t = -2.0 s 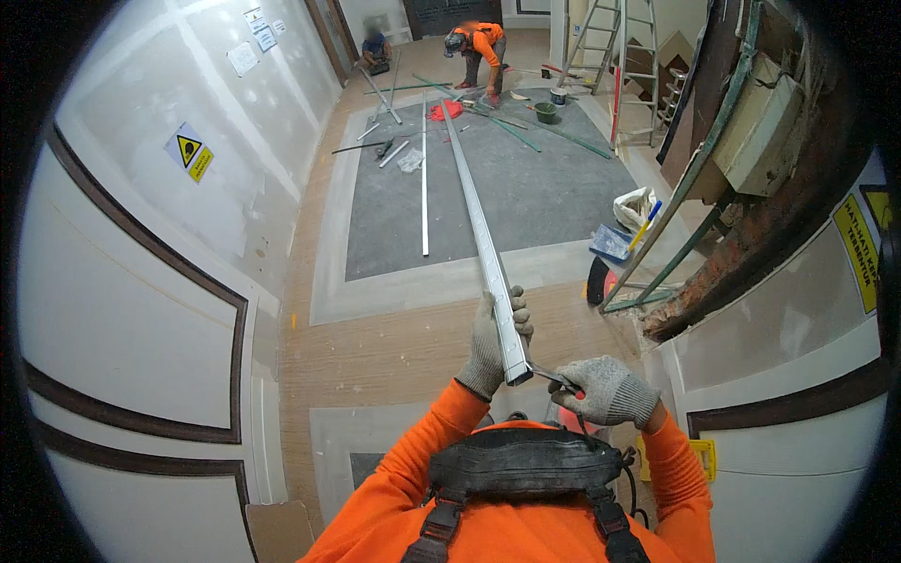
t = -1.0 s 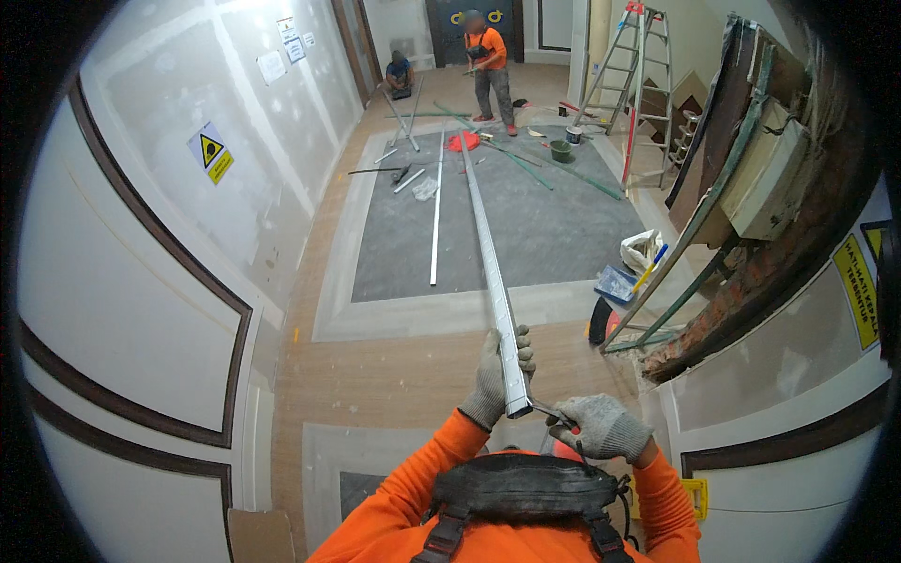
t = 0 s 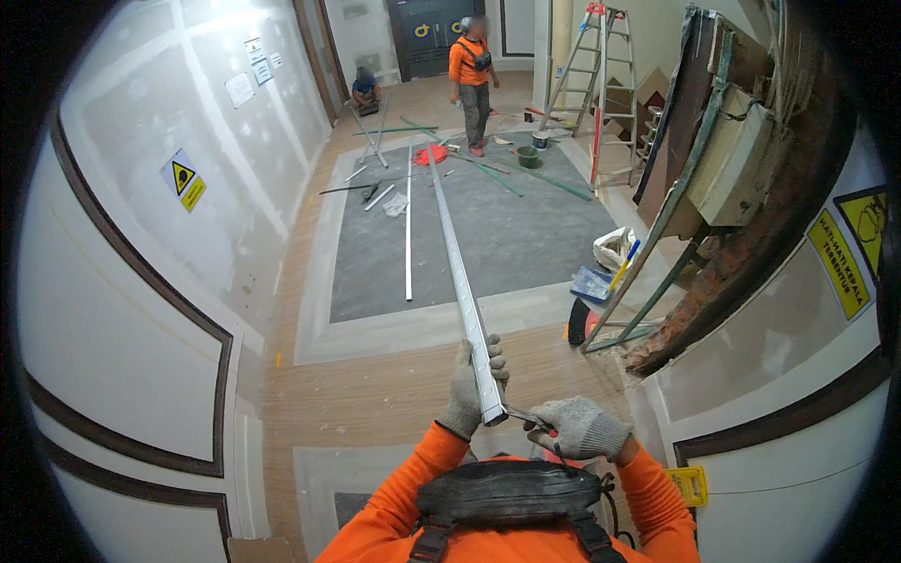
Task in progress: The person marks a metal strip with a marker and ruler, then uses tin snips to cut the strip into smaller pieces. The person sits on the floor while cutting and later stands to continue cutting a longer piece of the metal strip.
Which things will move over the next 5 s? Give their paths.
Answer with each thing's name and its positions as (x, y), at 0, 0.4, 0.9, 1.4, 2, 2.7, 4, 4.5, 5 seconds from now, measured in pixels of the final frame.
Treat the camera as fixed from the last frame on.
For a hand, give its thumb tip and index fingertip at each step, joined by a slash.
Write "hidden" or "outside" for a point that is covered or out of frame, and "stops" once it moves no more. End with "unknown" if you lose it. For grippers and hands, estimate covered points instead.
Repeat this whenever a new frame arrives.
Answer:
red-handled tin snips: (534, 419) (534, 420) (535, 421) (535, 422) (542, 433) (550, 450) (546, 442) (541, 446) (544, 449)
right hand: (533, 438)/(539, 426) (531, 437)/(536, 425) (529, 437)/(537, 425) (529, 438)/(538, 425) (534, 446)/(533, 427) (539, 454)/(534, 446) (549, 435)/(548, 432) (538, 443)/(534, 442) (539, 447)/(535, 443)

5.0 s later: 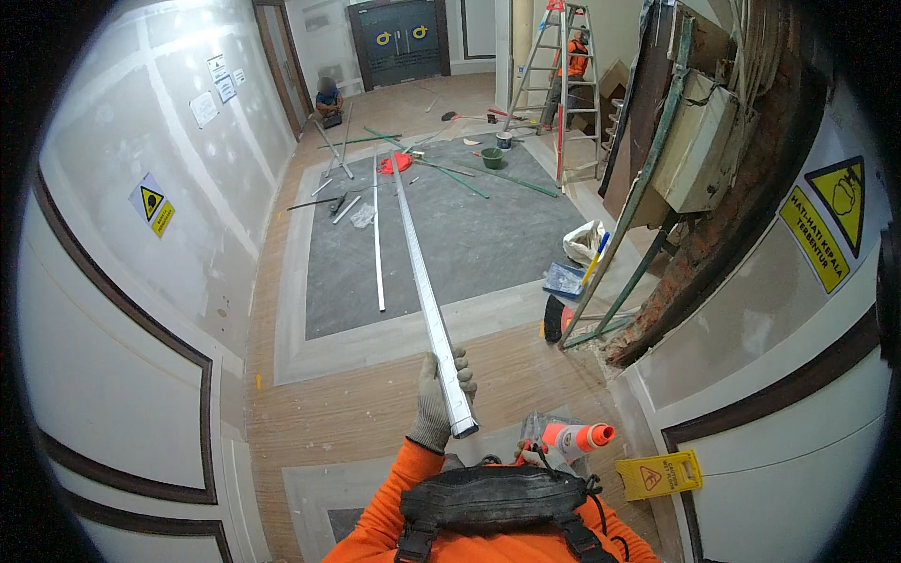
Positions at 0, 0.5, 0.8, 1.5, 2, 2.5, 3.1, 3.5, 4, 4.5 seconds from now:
red-handled tin snips: (529, 449) (531, 422) (524, 427) (511, 423) (511, 424) (510, 426) (508, 425) (510, 428) (515, 425) (516, 412)
right hand: (524, 448)/(519, 444) (522, 435)/(530, 421) (521, 434)/(530, 415) (515, 426)/(519, 409) (514, 428)/(517, 409) (511, 429)/(516, 413) (511, 429)/(516, 416) (514, 434)/(517, 420) (506, 433)/(520, 427) (519, 429)/(528, 423)

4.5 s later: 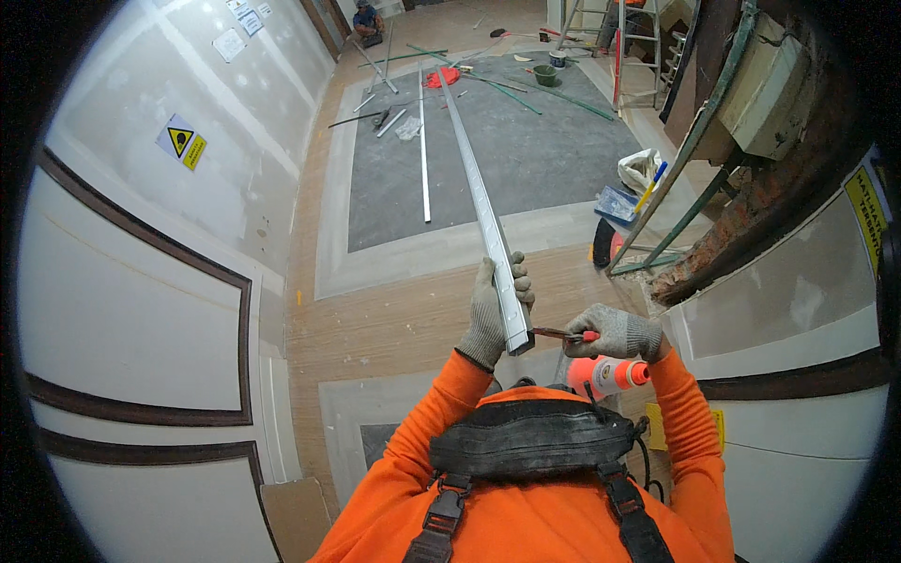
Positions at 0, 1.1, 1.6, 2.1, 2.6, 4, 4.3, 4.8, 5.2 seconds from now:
long silver metal strip: (481, 204) (483, 210) (498, 211) (498, 214) (498, 216) (494, 219) (486, 213) (522, 211) (528, 206)
red-handled tin snips: (569, 335) (589, 335) (595, 343) (590, 342) (587, 342) (563, 336) (591, 341) (602, 369) (608, 373)
left hand: (484, 254)/(519, 255) (484, 261)/(519, 257) (524, 266)/(529, 278) (531, 267)/(524, 275) (532, 274)/(521, 280) (524, 281)/(516, 285) (507, 268)/(513, 280) (551, 261)/(554, 277) (565, 267)/(564, 276)
right hand: (570, 355)/(580, 350) (595, 355)/(589, 343) (601, 355)/(603, 331) (600, 349)/(595, 319) (599, 349)/(597, 320) (579, 350)/(591, 346) (590, 356)/(595, 333) (605, 392)/(626, 359) (606, 394)/(628, 368)

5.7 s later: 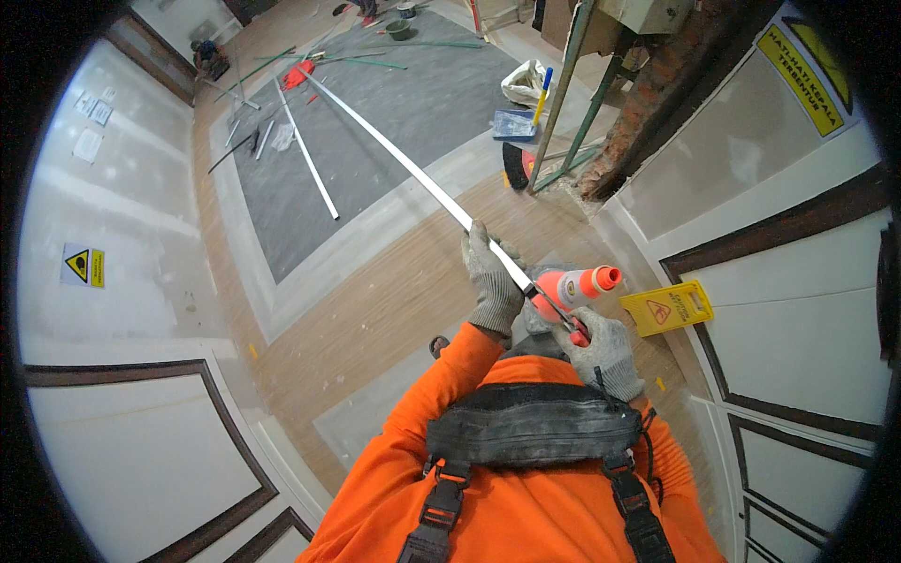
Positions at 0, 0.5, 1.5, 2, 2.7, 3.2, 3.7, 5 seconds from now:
long silver metal strip: (420, 175) (418, 175) (387, 194) (380, 195) (410, 184) (403, 187) (401, 201) (384, 218)
red-handled tin snips: (563, 317) (559, 316) (532, 314) (563, 318) (544, 331) (540, 339) (542, 337) (503, 314)
left hand: (472, 221)/(491, 237) (467, 221)/(487, 235) (413, 249)/(449, 237) (402, 242)/(439, 213) (451, 236)/(481, 234) (437, 240)/(480, 253) (419, 246)/(466, 255) (400, 259)/(429, 257)
right hand: (562, 334)/(572, 322) (556, 337)/(565, 318) (541, 333)/(545, 300) (557, 339)/(563, 308) (534, 347)/(539, 337) (531, 349)/(538, 343) (538, 350)/(543, 326) (501, 326)/(496, 302)

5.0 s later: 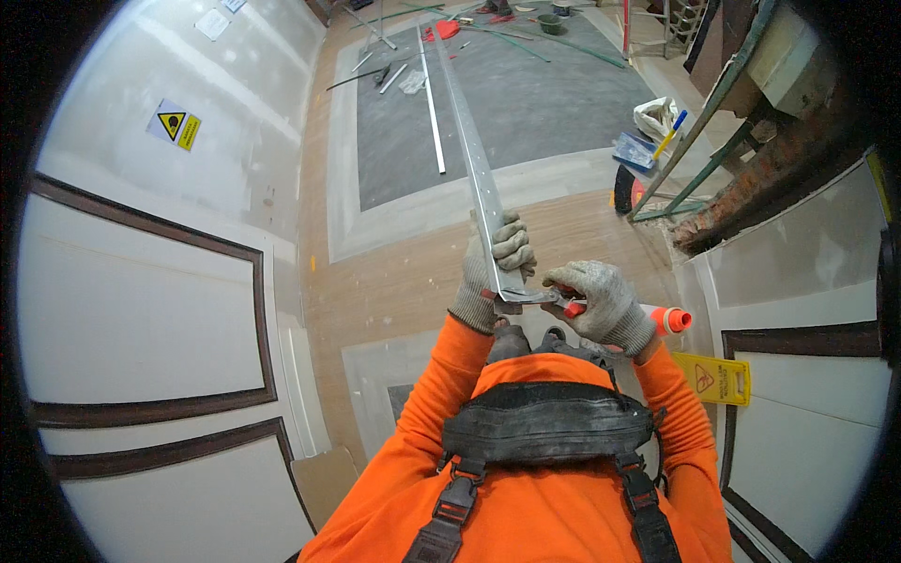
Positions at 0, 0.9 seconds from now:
long silver metal strip: (477, 162) (494, 143)
red-handled tin snips: (555, 298) (596, 321)
left hand: (477, 207)/(505, 214) (506, 190)/(536, 221)
right hand: (547, 309)/(553, 283) (598, 339)/(612, 312)

